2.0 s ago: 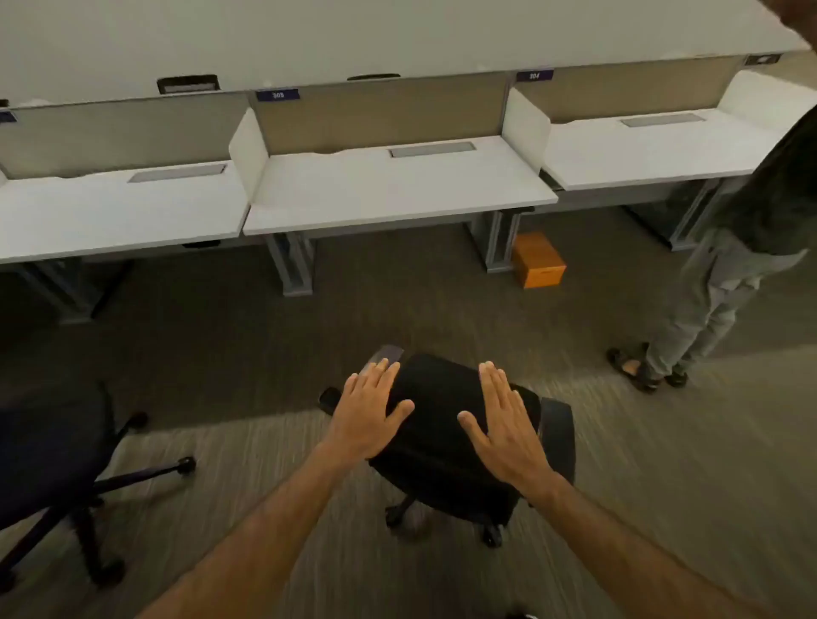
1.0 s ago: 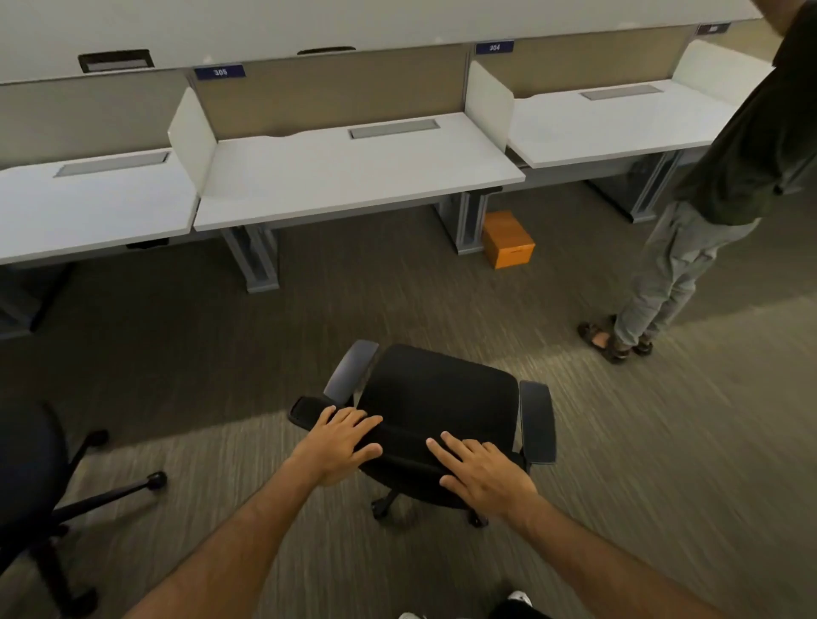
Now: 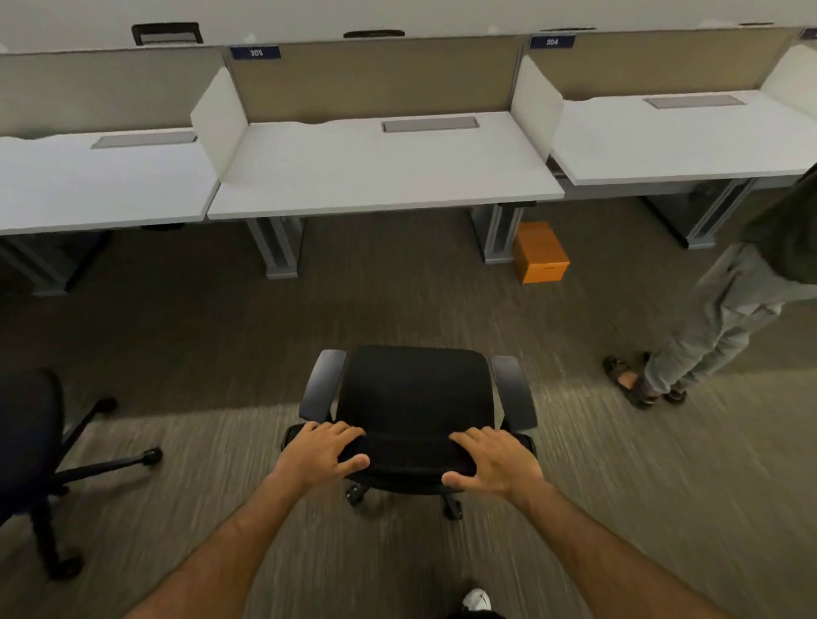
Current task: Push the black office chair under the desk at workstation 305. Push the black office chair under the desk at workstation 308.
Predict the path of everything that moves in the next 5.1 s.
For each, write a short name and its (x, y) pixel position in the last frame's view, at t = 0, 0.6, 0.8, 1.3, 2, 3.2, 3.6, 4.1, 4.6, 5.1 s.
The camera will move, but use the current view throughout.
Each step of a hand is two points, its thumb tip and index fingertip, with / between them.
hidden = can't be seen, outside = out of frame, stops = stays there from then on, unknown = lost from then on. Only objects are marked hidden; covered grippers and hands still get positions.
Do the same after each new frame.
black mesh-back office chair: (414, 421) (423, 372) (424, 348) (419, 302) (413, 263) (399, 257) (350, 253) stops
left hand: (369, 451)/(362, 430) (392, 382)/(382, 373) (396, 346)/(387, 342) (396, 278)/(392, 282) (394, 221)/(388, 230) (371, 186)/(367, 190) (339, 170)/(322, 175) (288, 210)/(243, 215) (164, 288)/(96, 304) outside
right hand: (442, 474)/(453, 432) (457, 395)/(463, 370) (456, 358)/(463, 338) (449, 289)/(458, 282) (438, 227)/(446, 226) (409, 171)/(413, 187) (355, 157)/(345, 163) (296, 198)/(257, 186) (169, 281)/(112, 262) outside

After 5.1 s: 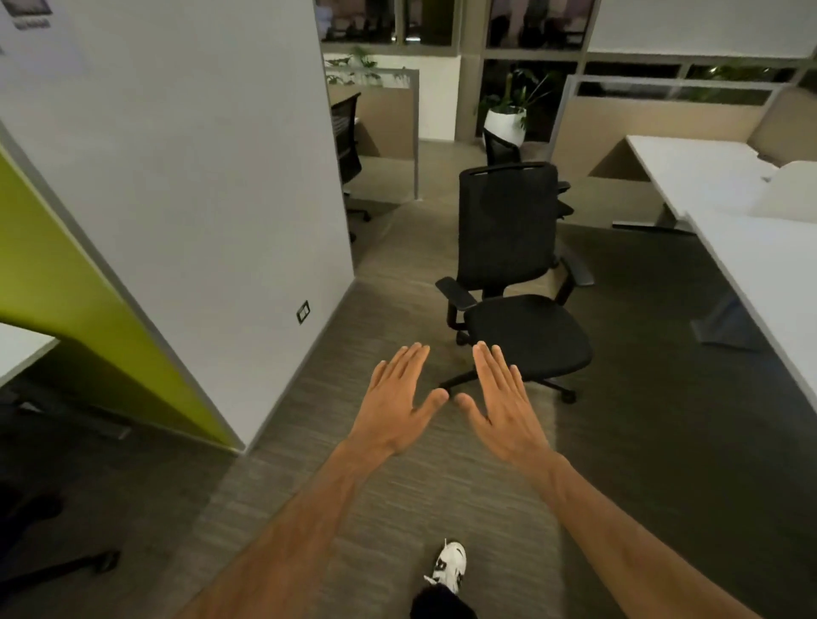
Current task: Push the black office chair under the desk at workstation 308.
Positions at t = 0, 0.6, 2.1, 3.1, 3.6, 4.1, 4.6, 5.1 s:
left hand: (443, 382)/(423, 340) (404, 237)/(390, 221) (471, 143)/(480, 139) (515, 166)/(531, 171) (518, 165)/(529, 175) (499, 168)/(515, 176) (475, 173)/(493, 181) (477, 180)/(494, 187)
right hand: (457, 388)/(478, 342) (421, 242)/(436, 215) (469, 154)/(489, 150) (489, 161)/(508, 163) (488, 165)/(496, 174) (477, 172)/(483, 184) (454, 183)/(469, 194) (459, 191)/(478, 198)

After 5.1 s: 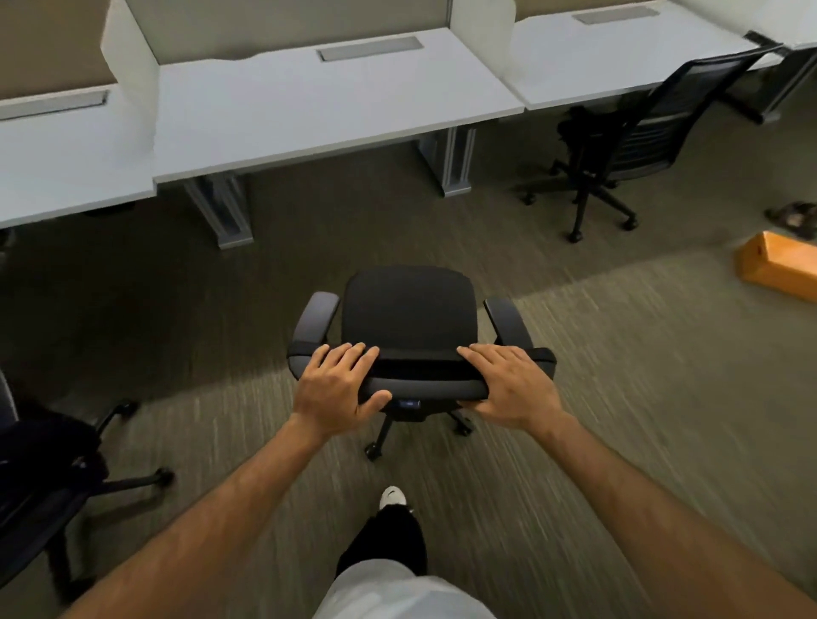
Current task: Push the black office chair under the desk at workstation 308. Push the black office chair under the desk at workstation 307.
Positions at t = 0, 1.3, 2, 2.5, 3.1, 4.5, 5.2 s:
black office chair with top handle: (414, 345) (430, 217) (421, 175) (405, 157) (398, 153) hidden hidden
left hand: (386, 385)/(368, 352) (446, 195)/(422, 190) (441, 132)/(415, 133) (408, 96)/(386, 104) (392, 84)/(373, 91) (261, 159)/(168, 187) outside
right hand: (459, 399)/(462, 348) (490, 194)/(482, 173) (476, 135)/(467, 120) (442, 101)/(440, 94) (427, 93)/(426, 81) (252, 159)/(177, 144) outside

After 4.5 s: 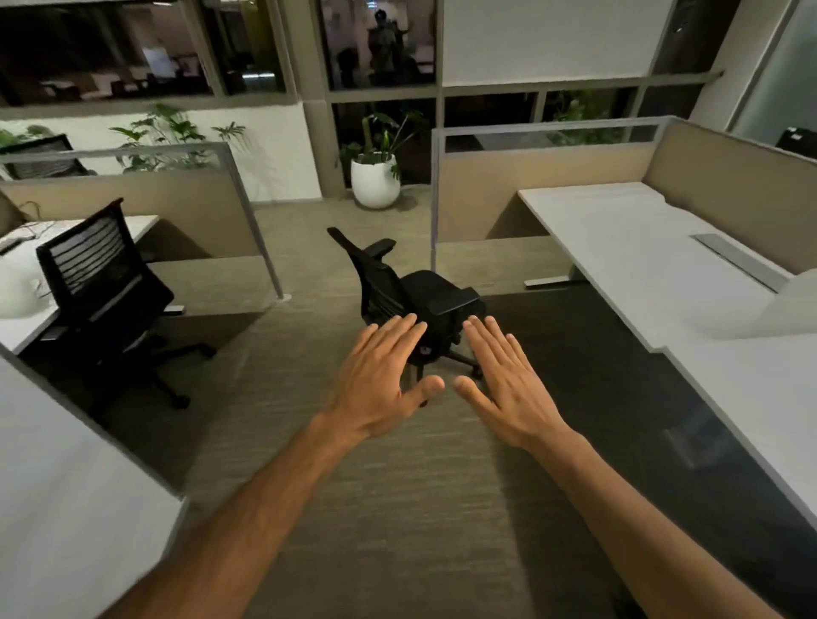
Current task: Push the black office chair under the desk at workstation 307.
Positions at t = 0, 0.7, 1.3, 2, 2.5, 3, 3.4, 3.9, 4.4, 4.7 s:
black mesh-back office chair: (411, 300) (411, 300) (411, 300) (411, 300) (403, 299) (405, 296) (415, 290) (446, 275) (471, 265) (487, 254)
left hand: (435, 374)/(416, 318) (313, 263)/(304, 245) (299, 216)/(295, 209) (331, 233)/(339, 227) (338, 242)/(353, 241) (338, 241)/(357, 239) (354, 229)/(373, 232) (392, 219)/(410, 222) (428, 211)/(444, 213) (446, 199)/(462, 206)
right hand: (448, 370)/(461, 317) (316, 261)/(329, 242) (314, 219)/(329, 212) (344, 238)/(361, 235) (354, 254)/(369, 253) (353, 248)/(370, 255) (366, 238)/(384, 247) (404, 225)/(421, 237) (442, 216)/(456, 230) (457, 205)/(469, 222)

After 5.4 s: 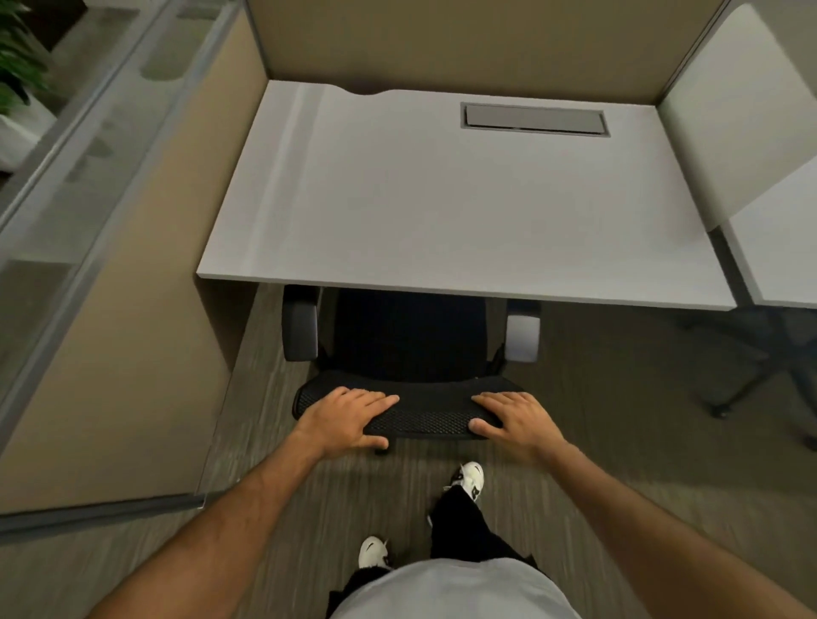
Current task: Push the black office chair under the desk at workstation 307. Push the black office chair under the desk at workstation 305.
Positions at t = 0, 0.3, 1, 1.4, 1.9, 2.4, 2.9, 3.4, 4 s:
black mesh-back office chair: (411, 368) (432, 343) (433, 334) (428, 342) (440, 352) (440, 352) hidden hidden hidden
left hand: (393, 434)/(397, 386) (419, 392)/(420, 350) (417, 367)/(419, 327) (411, 378)/(412, 337) (446, 332)/(447, 296) (802, 440)/(814, 387) outside outside outside
right hand: (474, 411)/(477, 387) (497, 367)/(495, 348) (497, 343)/(495, 329) (489, 357)/(490, 341) (498, 346)/(516, 315) outside outside outside outside

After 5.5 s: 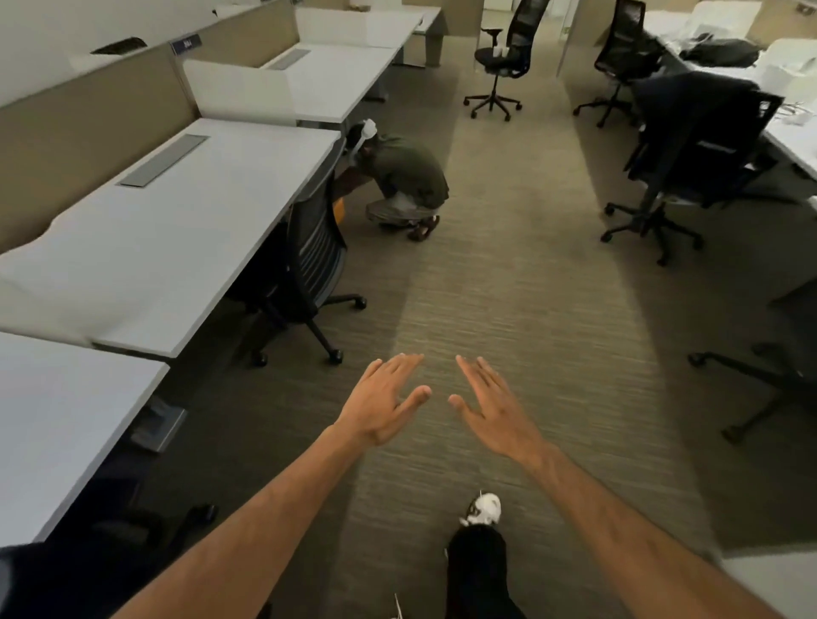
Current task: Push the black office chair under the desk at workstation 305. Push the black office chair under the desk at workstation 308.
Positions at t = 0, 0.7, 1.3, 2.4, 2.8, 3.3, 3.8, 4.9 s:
black mesh-back office chair: (304, 255) (304, 255) (304, 255) (319, 236) (320, 230) (308, 219) (302, 206) (336, 121)
left hand: (428, 385)/(420, 354) (414, 234)/(401, 224) (352, 156)/(338, 160) (320, 171)/(306, 187) (322, 179)/(308, 192) (300, 179)/(287, 193) (295, 184)/(281, 196) (359, 141)/(343, 154)
right hand: (453, 395)/(460, 357) (440, 228)/(434, 223) (371, 170)/(368, 163) (339, 151)/(329, 159) (337, 156)/(331, 162) (318, 157)/(314, 162) (313, 160)/(309, 165) (341, 143)/(318, 149)

